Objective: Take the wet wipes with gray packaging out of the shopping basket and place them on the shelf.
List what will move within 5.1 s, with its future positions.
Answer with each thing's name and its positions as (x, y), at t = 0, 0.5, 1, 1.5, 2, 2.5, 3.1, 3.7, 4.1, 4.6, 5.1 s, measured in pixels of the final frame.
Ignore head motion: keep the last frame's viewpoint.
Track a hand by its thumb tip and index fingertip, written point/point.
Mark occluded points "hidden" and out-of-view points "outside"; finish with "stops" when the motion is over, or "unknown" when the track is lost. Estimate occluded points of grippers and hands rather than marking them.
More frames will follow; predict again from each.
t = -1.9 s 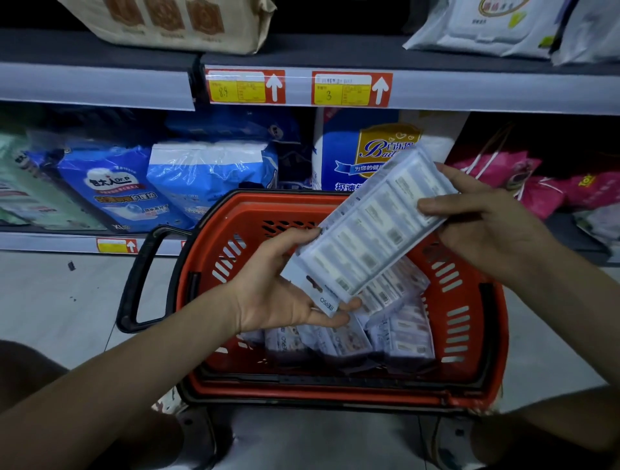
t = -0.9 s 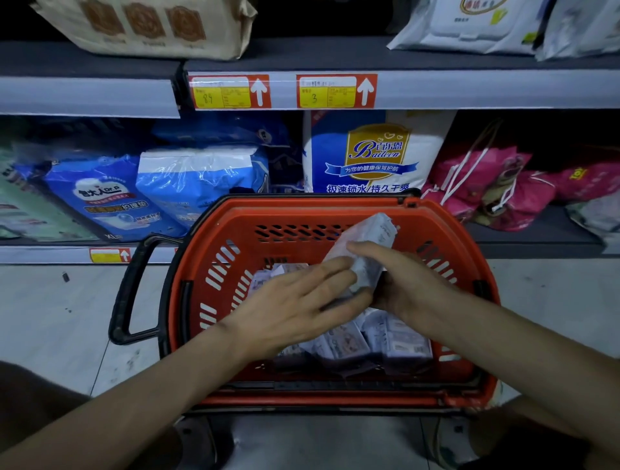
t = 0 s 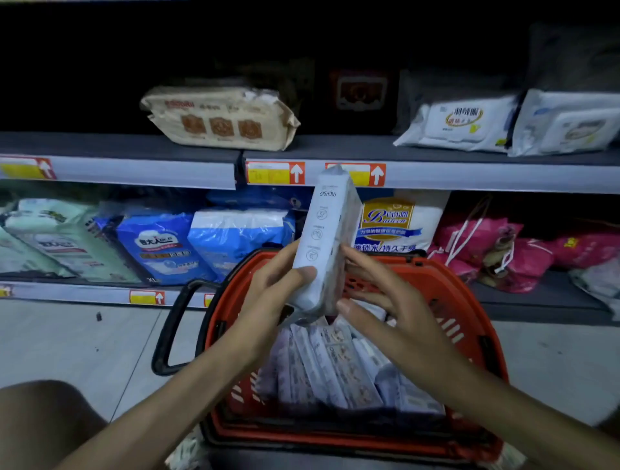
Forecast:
gray wet wipes pack: (325, 242) (315, 121) outside outside outside stops
gray wet wipes pack: (349, 370) (349, 370) (349, 370) (349, 370) (349, 370) (349, 370) (349, 370) (349, 370) (349, 370) (353, 354) (353, 341)
left hand: (311, 272)/(320, 237) (290, 167)/(291, 135) outside outside outside outside (312, 204)/(299, 150) (332, 353)/(323, 312) (339, 356)/(317, 317) (337, 343)/(317, 333) (340, 342)/(326, 319)
right hand: (339, 301)/(343, 245) (318, 231)/(339, 132) outside outside outside outside (372, 223)/(391, 126) (377, 394)/(369, 356) (373, 405)/(367, 376) (379, 407)/(376, 385) (395, 384)/(376, 364)

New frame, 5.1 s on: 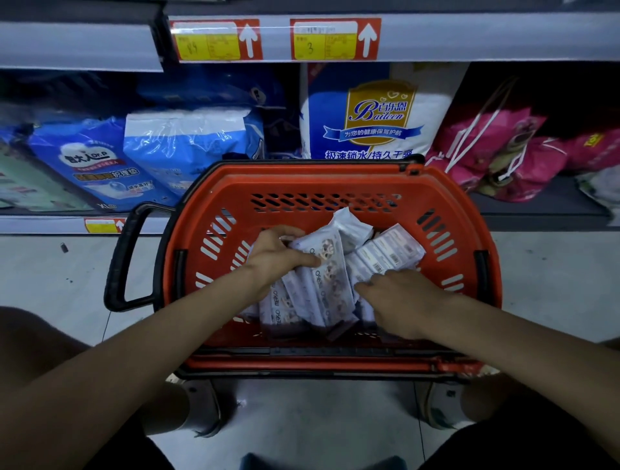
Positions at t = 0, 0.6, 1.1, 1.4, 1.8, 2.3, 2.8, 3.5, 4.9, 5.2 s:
gray wet wipes pack: (325, 276) (313, 228) (340, 217) (353, 220) (345, 196) (300, 200) (284, 176) hidden hidden hidden
left hand: (320, 264)/(305, 241) (299, 200)/(293, 204) (297, 178)/(304, 197) (305, 183)/(309, 199) (338, 202)/(340, 208) (297, 183)/(319, 190) (279, 149)/(295, 144) unknown
right hand: (379, 304)/(360, 284) (323, 277)/(333, 203) (337, 237)/(335, 214) (357, 224)/(347, 219) (342, 230)/(339, 194) (331, 247)/(317, 198) (315, 263)/(304, 177) unknown

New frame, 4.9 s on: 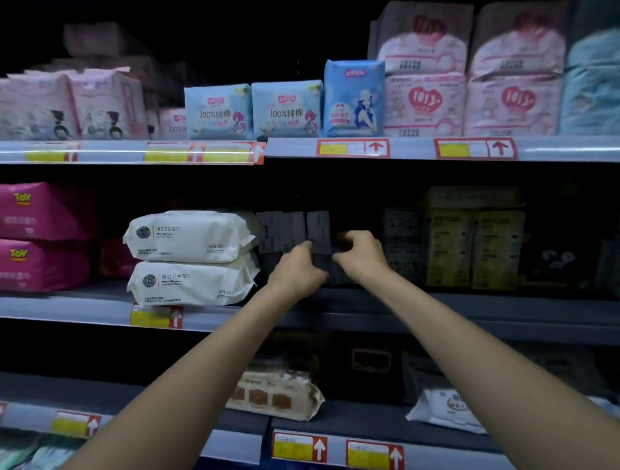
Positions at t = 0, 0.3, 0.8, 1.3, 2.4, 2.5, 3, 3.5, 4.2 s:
left hand: (323, 274)/(314, 245) (335, 302)/(317, 253) (365, 432)/(334, 356) outside outside outside outside outside outside
right hand: (338, 255)/(341, 237) (338, 290)/(361, 235) (386, 462)/(399, 351) outside outside outside outside outside outside

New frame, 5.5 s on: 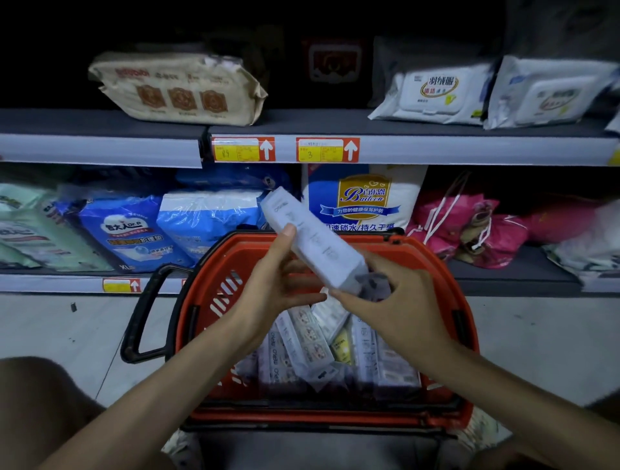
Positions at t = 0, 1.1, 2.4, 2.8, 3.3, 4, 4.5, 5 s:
gray wet wipes pack: (315, 242) outside outside outside outside hidden hidden hidden
gray wet wipes pack: (330, 314) (330, 314) (330, 314) (330, 314) (330, 314) (330, 314) (323, 290) (320, 297)
left hand: (297, 227)/(321, 245) outside outside outside (297, 67)/outside (306, 310)/(300, 267) (304, 313)/(302, 279) (297, 315)/(294, 282)
right hand: (337, 290)/(339, 263) (342, 29)/outside outside outside (330, 67)/outside (351, 318)/(352, 275) (340, 306)/(351, 275) (329, 322)/(353, 297)

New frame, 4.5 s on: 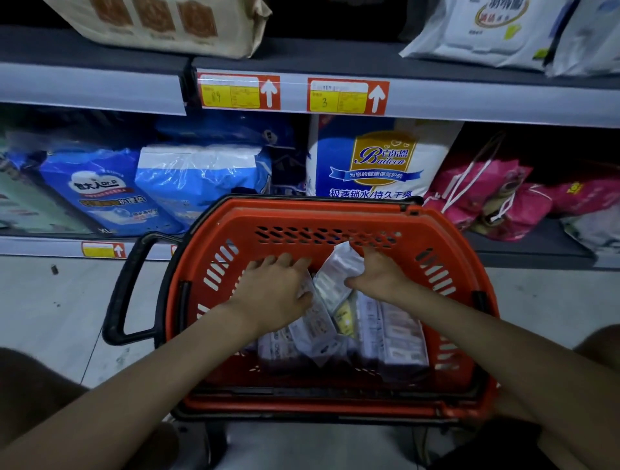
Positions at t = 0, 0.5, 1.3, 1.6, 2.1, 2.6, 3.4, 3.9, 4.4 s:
gray wet wipes pack: (338, 274) (334, 280) (347, 271) (363, 245) (335, 280) (330, 253) (377, 266) (325, 220) (382, 2)
left hand: (310, 291)/(307, 252) (302, 293)/(298, 255) (307, 266)/(296, 257) (286, 237)/(290, 268) (309, 234)/(317, 244) (301, 224)/(301, 225) (323, 283)/(365, 257) (303, 202)/(316, 194) (343, 18)/(347, 27)
right hand: (347, 280)/(359, 246) (334, 297)/(359, 269) (356, 246)/(369, 246) (390, 239)/(394, 219) (388, 300)/(349, 274) (385, 274)/(397, 217) (373, 248)/(357, 250) (348, 271)/(342, 224) (389, 203)/(409, 76)

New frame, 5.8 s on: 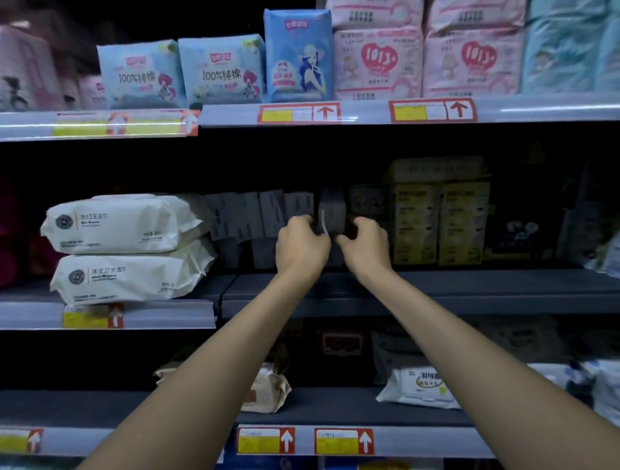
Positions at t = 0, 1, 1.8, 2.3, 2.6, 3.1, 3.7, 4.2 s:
left hand: (320, 228)/(322, 238) (326, 259)/(310, 221) outside/(304, 421) outside outside outside outside outside
right hand: (339, 233)/(341, 230) (347, 246)/(355, 215) outside/(369, 394) outside outside outside outside outside

